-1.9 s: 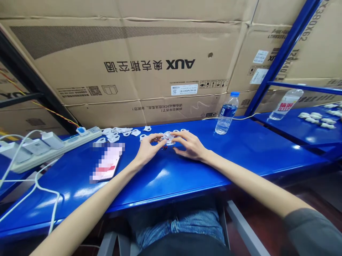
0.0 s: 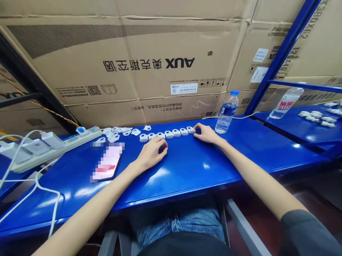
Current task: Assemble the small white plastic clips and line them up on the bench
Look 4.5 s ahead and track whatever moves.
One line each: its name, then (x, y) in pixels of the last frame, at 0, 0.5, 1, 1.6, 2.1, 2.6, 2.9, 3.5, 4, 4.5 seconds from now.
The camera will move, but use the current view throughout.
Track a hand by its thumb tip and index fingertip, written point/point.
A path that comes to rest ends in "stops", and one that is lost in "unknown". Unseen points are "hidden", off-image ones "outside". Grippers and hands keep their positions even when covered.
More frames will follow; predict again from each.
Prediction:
white plastic clip: (184, 132) (184, 132) (184, 132) (184, 132) (184, 132) (182, 131) (178, 128) (167, 135) stops
left hand: (166, 148)/(167, 149) (164, 145)/(165, 146) (166, 143)/(166, 145) (166, 138)/(162, 139) (165, 140)/(163, 141) (166, 138)/(164, 139) stops
right hand: (195, 134)/(193, 130) (193, 134)/(192, 130) (194, 133)/(194, 129) (191, 134)/(191, 125) (189, 135)/(188, 128) (184, 136)/(183, 132) (181, 135)/(179, 130) (174, 141)/(170, 137) stops

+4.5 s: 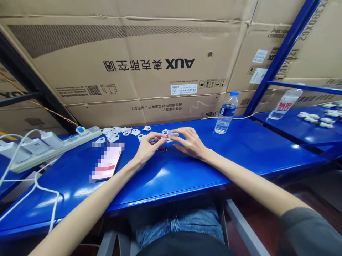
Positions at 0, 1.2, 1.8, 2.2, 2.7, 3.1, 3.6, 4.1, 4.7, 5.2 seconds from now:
white plastic clip: (167, 135) (167, 135) (174, 126) (182, 130) (182, 132) hidden hidden hidden (182, 132) hidden
white plastic clip: (174, 134) (174, 134) (174, 134) (174, 134) (174, 134) (174, 133) (173, 129) (171, 128) (168, 131) (166, 135)
left hand: (167, 138)/(166, 138) (166, 138)/(164, 138) (166, 143)/(164, 140) (164, 148)/(166, 149) (165, 150)/(166, 150) (164, 151)/(166, 148) (165, 150)/(165, 150) (163, 141)/(164, 139) (163, 137)/(163, 138) (165, 139)/(166, 140)
right hand: (174, 142)/(168, 138) (173, 144)/(170, 139) (177, 136)/(176, 130) (184, 136)/(183, 132) (185, 136)/(182, 130) (176, 139)/(174, 134) (176, 138)/(174, 133) (176, 138)/(172, 133) (175, 140)/(170, 135) (174, 141)/(168, 137)

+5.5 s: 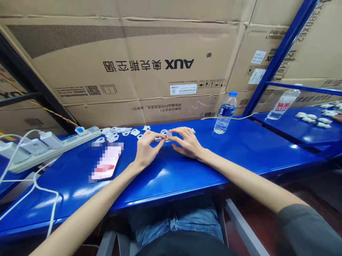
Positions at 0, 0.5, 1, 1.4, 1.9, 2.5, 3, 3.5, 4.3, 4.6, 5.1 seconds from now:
white plastic clip: (165, 135) (165, 137) (165, 137) (165, 137) (174, 128) (174, 132) (174, 133) hidden hidden (174, 133) (174, 133)
left hand: (165, 138)/(165, 139) (164, 138)/(165, 138) (164, 138)/(163, 140) (164, 139)/(163, 140) (165, 145)/(166, 145) (165, 147)/(168, 147) (164, 147)/(166, 148) (162, 147)/(165, 148) (162, 135)/(159, 134) stops
right hand: (173, 142)/(167, 138) (172, 144)/(167, 140) (170, 146)/(167, 141) (170, 147)/(165, 143) (178, 137)/(176, 131) (177, 138)/(175, 133) (175, 139)/(172, 133) (168, 140)/(167, 135) (167, 140)/(163, 135) stops

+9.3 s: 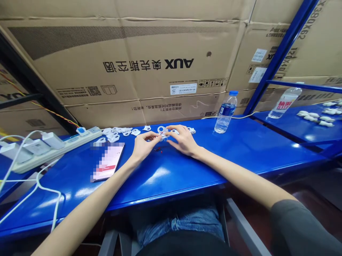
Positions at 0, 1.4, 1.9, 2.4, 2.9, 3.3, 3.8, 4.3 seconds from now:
left hand: (163, 136)/(161, 138) (163, 137)/(161, 140) (162, 137)/(159, 140) (158, 146)/(159, 147) (156, 147)/(159, 146) (156, 148)/(161, 149) (155, 144)/(156, 144) (154, 135)/(152, 134)
right hand: (168, 139)/(165, 135) (168, 140)/(163, 136) (168, 141)/(163, 137) (168, 138)/(168, 134) (169, 139)/(168, 134) (167, 139)/(165, 133) (160, 142)/(159, 138) (159, 141)/(158, 136)

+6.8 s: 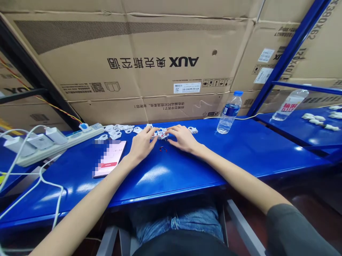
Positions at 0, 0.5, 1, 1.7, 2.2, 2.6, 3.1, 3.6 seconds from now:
left hand: (158, 135)/(159, 130) (160, 136)/(162, 136) (160, 138)/(160, 137) (159, 137)/(158, 137) (159, 136)/(158, 138) (160, 134)/(156, 135) (158, 139)/(159, 135) (158, 140)/(157, 140)

